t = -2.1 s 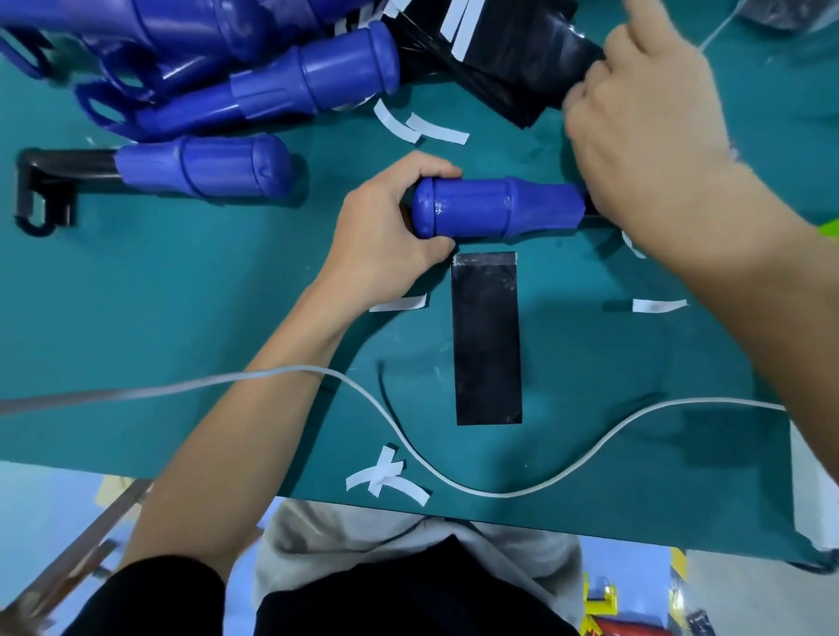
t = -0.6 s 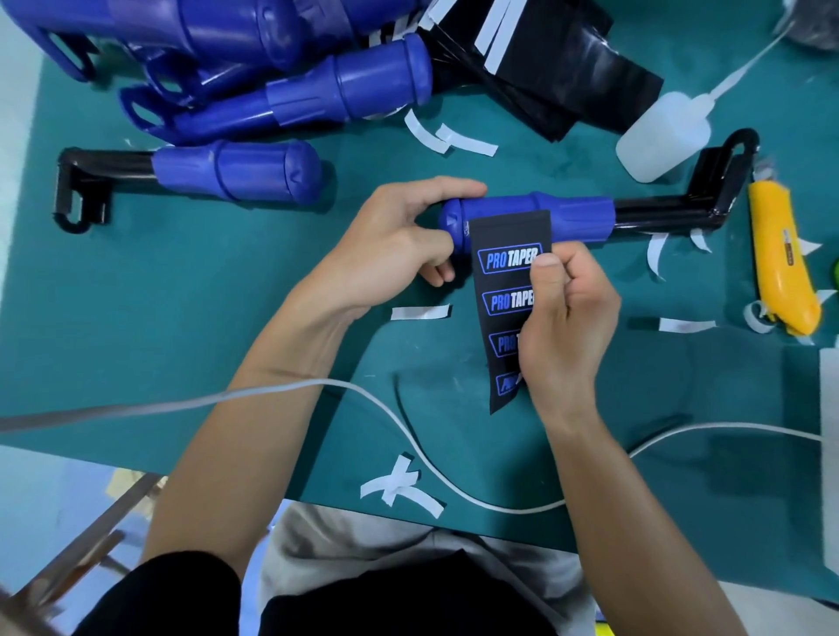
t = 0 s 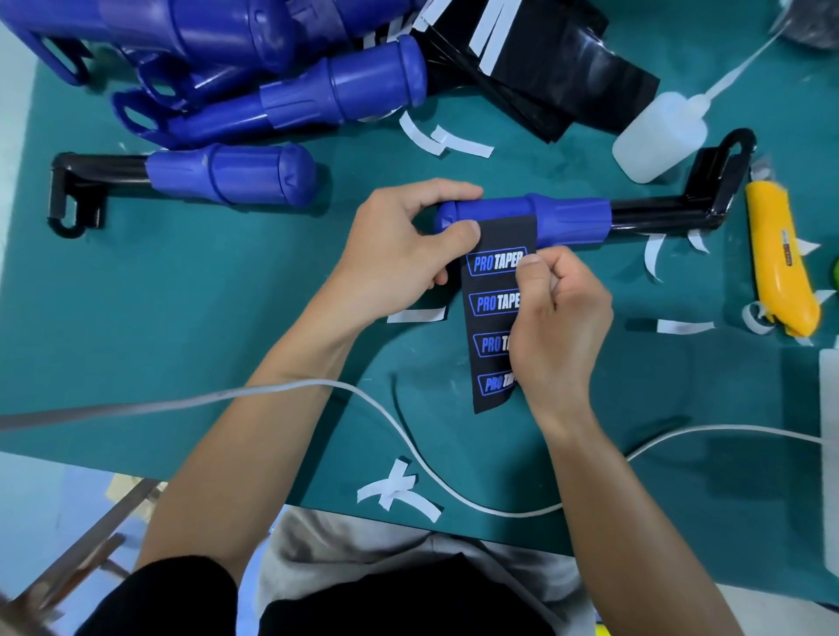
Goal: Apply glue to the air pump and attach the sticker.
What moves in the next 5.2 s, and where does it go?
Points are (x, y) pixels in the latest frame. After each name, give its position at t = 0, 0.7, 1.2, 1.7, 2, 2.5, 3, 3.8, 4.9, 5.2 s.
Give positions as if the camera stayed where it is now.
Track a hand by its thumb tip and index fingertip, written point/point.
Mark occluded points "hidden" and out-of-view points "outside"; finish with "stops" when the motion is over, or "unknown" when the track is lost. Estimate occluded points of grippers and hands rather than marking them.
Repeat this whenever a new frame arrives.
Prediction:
blue and black air pump: (585, 220) (586, 224) (585, 225) (585, 226) (586, 224) (589, 226) (590, 229) (593, 225) (591, 244) (592, 263)
black ProTaper sticker: (499, 311) (495, 314) (495, 312) (495, 313) (492, 311) (492, 309) (490, 304) (491, 293) (511, 202) (518, 207)
left hand: (471, 228)/(479, 197) (471, 229)/(484, 193) (472, 230)/(484, 194) (475, 225)/(487, 196) (480, 227)/(487, 197) (475, 221)/(485, 187) (485, 205)/(491, 193) (461, 185)/(479, 172) (479, 241)/(464, 164) (502, 232)/(471, 146)
right hand: (535, 261)/(520, 292) (528, 272)/(531, 304) (535, 261)/(540, 304) (532, 265)/(538, 304) (586, 231)/(583, 254) (539, 209)/(535, 188) (545, 202)/(537, 194) (558, 254)/(565, 209) (574, 247)/(598, 211) (551, 286)/(581, 242)

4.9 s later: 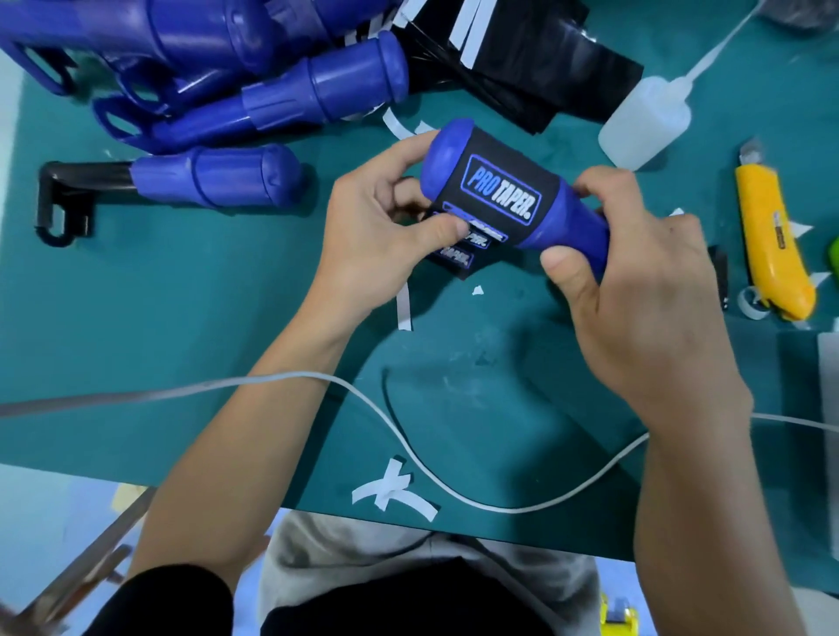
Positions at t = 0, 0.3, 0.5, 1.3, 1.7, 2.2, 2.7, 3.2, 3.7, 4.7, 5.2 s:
blue and black air pump: (577, 233) (577, 251) (548, 277) (466, 299) (566, 241) (427, 235) (429, 236) stops
black ProTaper sticker: (496, 194) (501, 198) (491, 202) (496, 203) (665, 185) (513, 243) (514, 239) stops
left hand: (465, 235)/(447, 159) (484, 223)/(452, 139) (477, 225)/(451, 150) (470, 181)/(490, 229) (484, 265)/(499, 251) (389, 252)/(437, 175) (490, 263)/(490, 198) (498, 251)/(490, 198) (490, 240)/(486, 208) (522, 250)/(500, 203) (507, 262)/(494, 201)
right hand: (559, 237)/(583, 199) (536, 276)/(565, 230) (549, 257)/(525, 279) (483, 204)/(484, 162) (655, 210)/(657, 168) (519, 275)/(539, 223) (540, 251)/(543, 252) (550, 244)/(548, 250) (545, 247)/(554, 241) (550, 245)/(561, 212) (625, 194)/(606, 183)

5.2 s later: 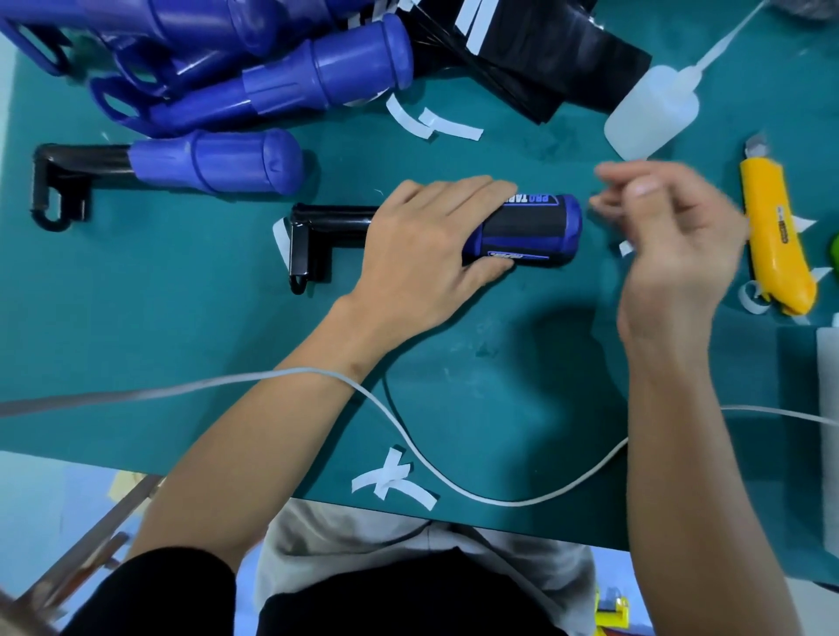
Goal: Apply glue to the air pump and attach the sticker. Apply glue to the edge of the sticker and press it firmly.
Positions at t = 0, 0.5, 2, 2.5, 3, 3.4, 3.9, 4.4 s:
white plastic glue bottle: (652, 113) (686, 127) hidden (657, 236) (647, 239) (647, 240) (645, 239) (653, 238)
left hand: (510, 252)/(499, 190) (508, 248)/(496, 189) (522, 249)/(509, 183) stops
right hand: (631, 184)/(612, 173) (666, 150)/(684, 118) unknown

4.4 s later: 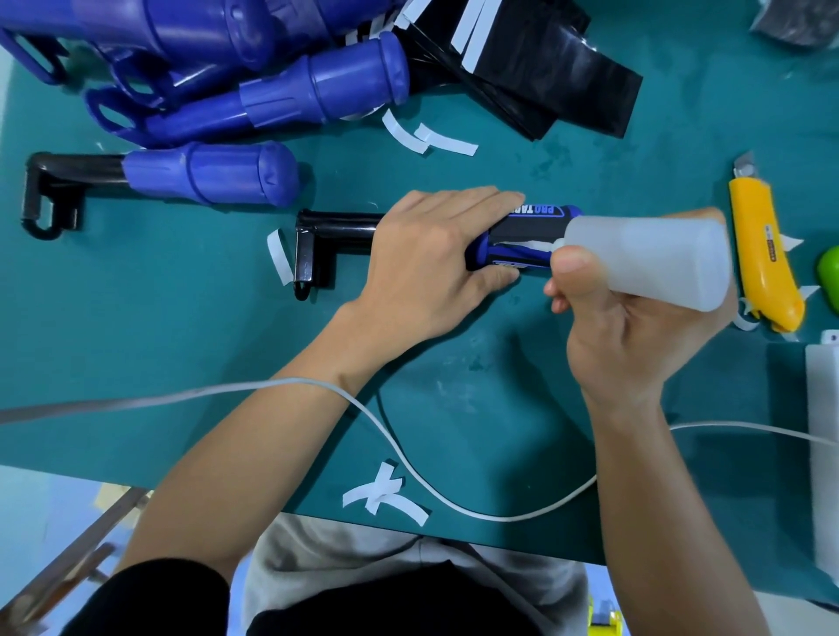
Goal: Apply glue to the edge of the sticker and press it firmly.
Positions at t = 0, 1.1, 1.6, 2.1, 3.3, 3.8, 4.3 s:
white plastic glue bottle: (644, 258) (651, 256) (663, 258) (675, 257) (712, 242) (727, 239) (742, 240)
right hand: (577, 230)/(579, 253) (587, 229)/(586, 256) (596, 229)/(593, 259) (604, 228)/(605, 250) (645, 205)/(641, 239) (657, 206)/(651, 240) (665, 202)/(662, 240)

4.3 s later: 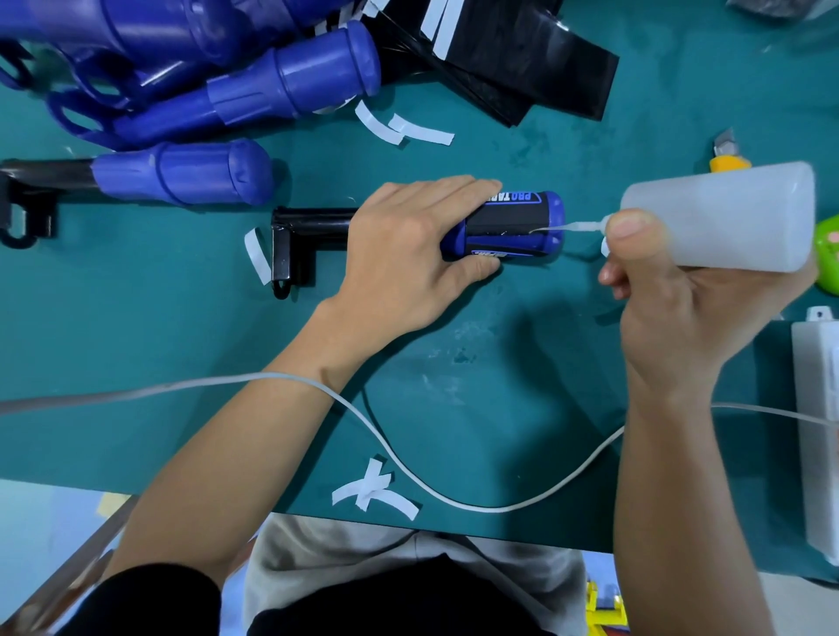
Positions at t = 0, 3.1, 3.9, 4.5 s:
white plastic glue bottle: (716, 219) hidden (675, 94) (675, 94)

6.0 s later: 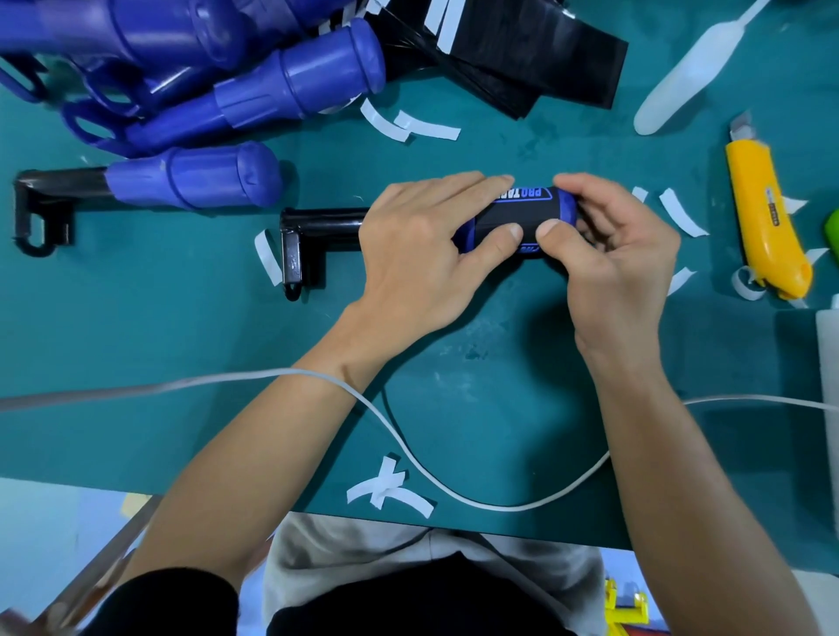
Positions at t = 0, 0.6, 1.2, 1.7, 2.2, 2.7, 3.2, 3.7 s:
left hand: (511, 214)/(501, 179) (509, 214)/(499, 178) (513, 221)/(502, 183) (514, 227)/(500, 183) (484, 236)/(487, 184) (482, 231)/(489, 186) (476, 219)/(490, 187) (474, 219)/(490, 185)
right hand: (548, 225)/(559, 181) (534, 224)/(552, 180) (536, 229)/(553, 187) (540, 231)/(555, 186) (543, 230)/(556, 184) (513, 227)/(550, 190) (513, 230)/(551, 192) (528, 228)/(547, 188)

